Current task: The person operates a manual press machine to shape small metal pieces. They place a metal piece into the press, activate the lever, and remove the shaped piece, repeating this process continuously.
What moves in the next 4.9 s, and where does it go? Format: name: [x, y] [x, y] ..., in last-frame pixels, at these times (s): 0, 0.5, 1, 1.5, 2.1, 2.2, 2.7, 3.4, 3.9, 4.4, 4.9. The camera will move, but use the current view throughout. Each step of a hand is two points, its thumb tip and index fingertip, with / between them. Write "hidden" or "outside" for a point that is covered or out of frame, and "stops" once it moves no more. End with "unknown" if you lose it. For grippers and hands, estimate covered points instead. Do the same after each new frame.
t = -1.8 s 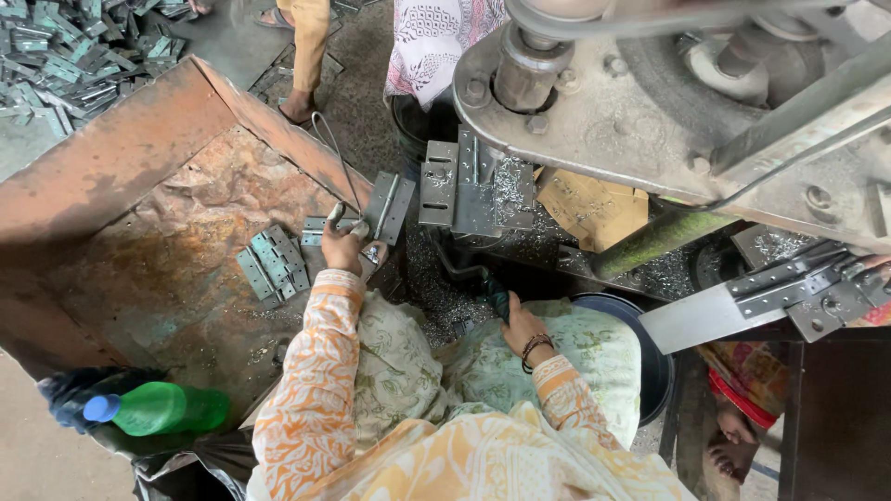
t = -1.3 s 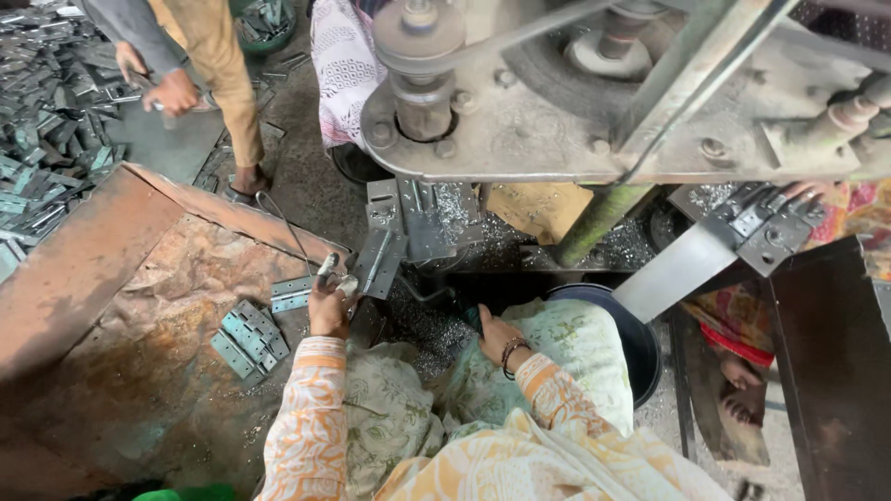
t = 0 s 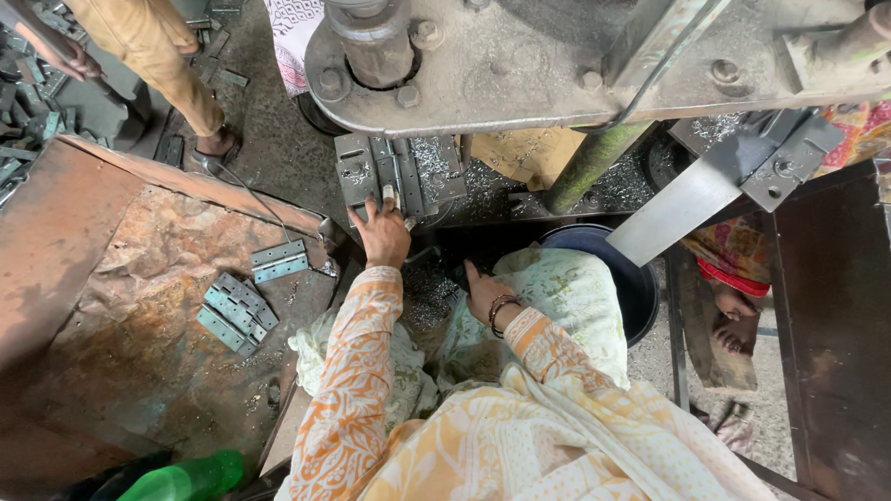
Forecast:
steel butt hinge: [398, 177] [399, 176] [394, 164] [394, 167] [396, 170] [393, 167] [392, 167] [392, 158] [390, 155] [390, 152] [405, 178]
left hand: [397, 222]/[393, 218] [402, 222]/[394, 217] [398, 222]/[392, 215] [396, 212]/[389, 212] [396, 213]/[392, 202] [393, 208]/[390, 198] [394, 213]/[388, 202] [391, 195]/[385, 185] [387, 190]/[379, 189] [390, 185]/[383, 179] [413, 237]/[399, 230]

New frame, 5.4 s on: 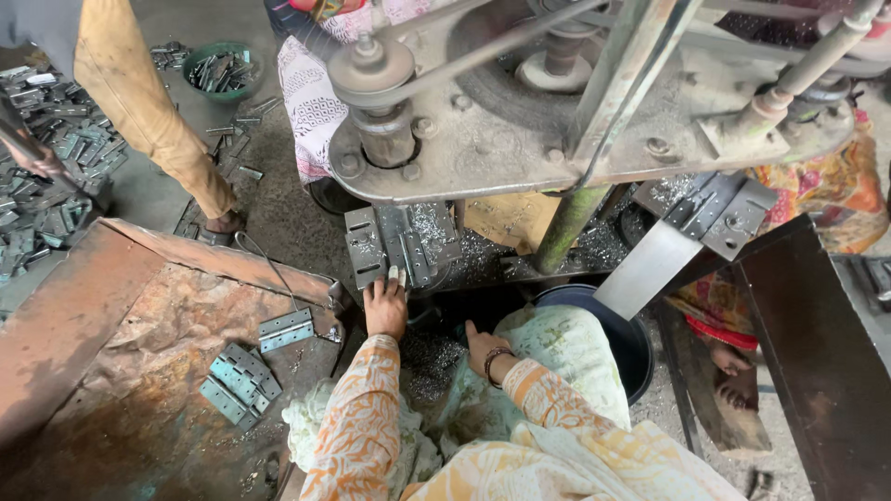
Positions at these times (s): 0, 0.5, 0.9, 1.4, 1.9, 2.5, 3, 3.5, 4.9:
steel butt hinge: [404, 250] [421, 279] [442, 270] [410, 269] [404, 255] [396, 246] [395, 240] [396, 236] [237, 380]
press lever with dark green taped handle: [461, 333] [466, 351] [466, 351] [464, 351] [462, 350] [459, 340] [460, 334] [462, 343] [450, 345]
left hand: [404, 291]/[400, 274] [383, 297]/[381, 288] [383, 291]/[371, 272] [410, 304]/[397, 275] [410, 295]/[397, 280] [399, 276]/[390, 268] [397, 267]/[391, 262] [398, 273]/[391, 266] [272, 373]/[267, 362]
right hand: [475, 353]/[472, 321] [448, 308]/[458, 292] [459, 282]/[465, 278] [431, 300]/[423, 285] [475, 377]/[482, 356] [472, 363]/[475, 341] [470, 362]/[474, 331] [475, 369]/[478, 340] [473, 376]/[475, 341]

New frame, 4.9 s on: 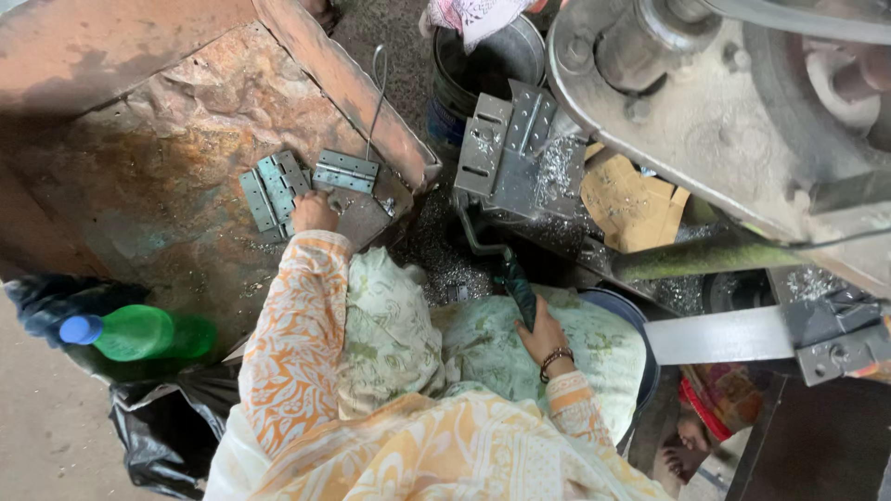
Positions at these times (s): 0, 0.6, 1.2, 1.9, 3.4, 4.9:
steel butt hinge: [345, 171] [349, 162] [375, 203] [453, 197] [536, 199] [536, 199]
press lever with dark green taped handle: [519, 287] [523, 281] [534, 283] [541, 292] stops
left hand: [331, 207]/[330, 192] [356, 171]/[366, 142] [369, 184]/[361, 147] [438, 187]/[442, 149] [496, 320]/[514, 307] [499, 316]/[508, 303]
right hand: [517, 323]/[537, 294] [522, 315]/[541, 292] [532, 314]/[546, 293] [537, 321]/[551, 302] outside/[616, 491] [672, 483]/[617, 423]

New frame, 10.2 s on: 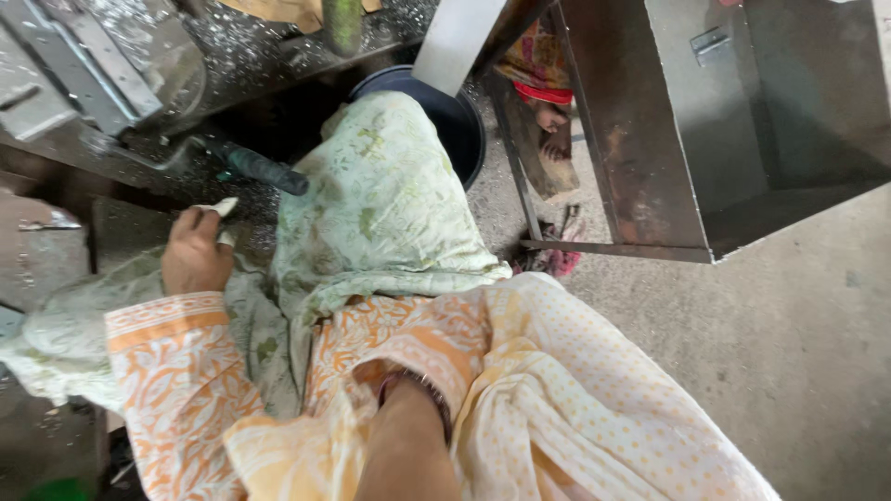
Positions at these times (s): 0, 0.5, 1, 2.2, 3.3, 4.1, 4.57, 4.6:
steel butt hinge: [97, 72] [97, 72] [97, 72] [97, 72] [97, 72] [23, 48] [11, 33] [9, 30]
press lever with dark green taped handle: [265, 170] [265, 170] [265, 170] [265, 170] [265, 170] [217, 181] [235, 184] [236, 183]
left hand: [221, 240]/[217, 212] [207, 239]/[210, 211] [208, 243]/[211, 214] [214, 256]/[219, 229] [184, 227]/[178, 201] [105, 121]/[98, 115] [94, 112]/[93, 113] [92, 111]/[91, 112]
right hand: [426, 464]/[415, 462] [367, 235]/[349, 229] [425, 205]/[394, 182] [430, 245]/[422, 235] [481, 175]/[484, 163] [251, 222]/[226, 169] [258, 210]/[253, 166] [259, 210]/[255, 168]

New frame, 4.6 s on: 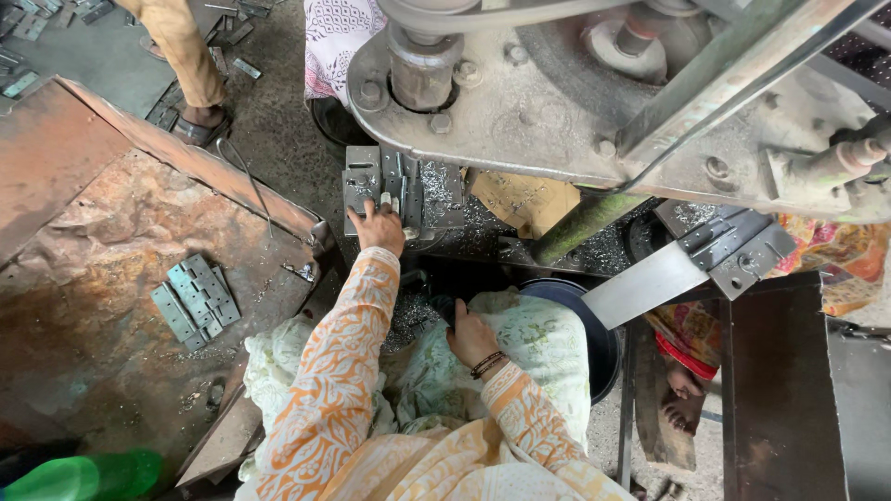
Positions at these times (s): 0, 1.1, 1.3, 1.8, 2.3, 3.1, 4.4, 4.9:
steel butt hinge: [401, 189] [396, 190] [401, 186] [408, 196] [407, 189] [407, 174] [410, 214] [417, 230]
left hand: [393, 227]/[390, 225] [397, 227]/[391, 219] [400, 228]/[394, 221] [405, 231]/[396, 226] [402, 225]/[393, 214] [390, 201]/[389, 191] [394, 249]/[395, 237] [380, 238]/[382, 231]
right hand: [448, 331]/[461, 299] [448, 341]/[460, 318] [448, 337]/[459, 310] [455, 338]/[458, 319] [451, 338]/[457, 314] [450, 326]/[459, 312] [451, 332]/[463, 309] [442, 261]/[447, 251]

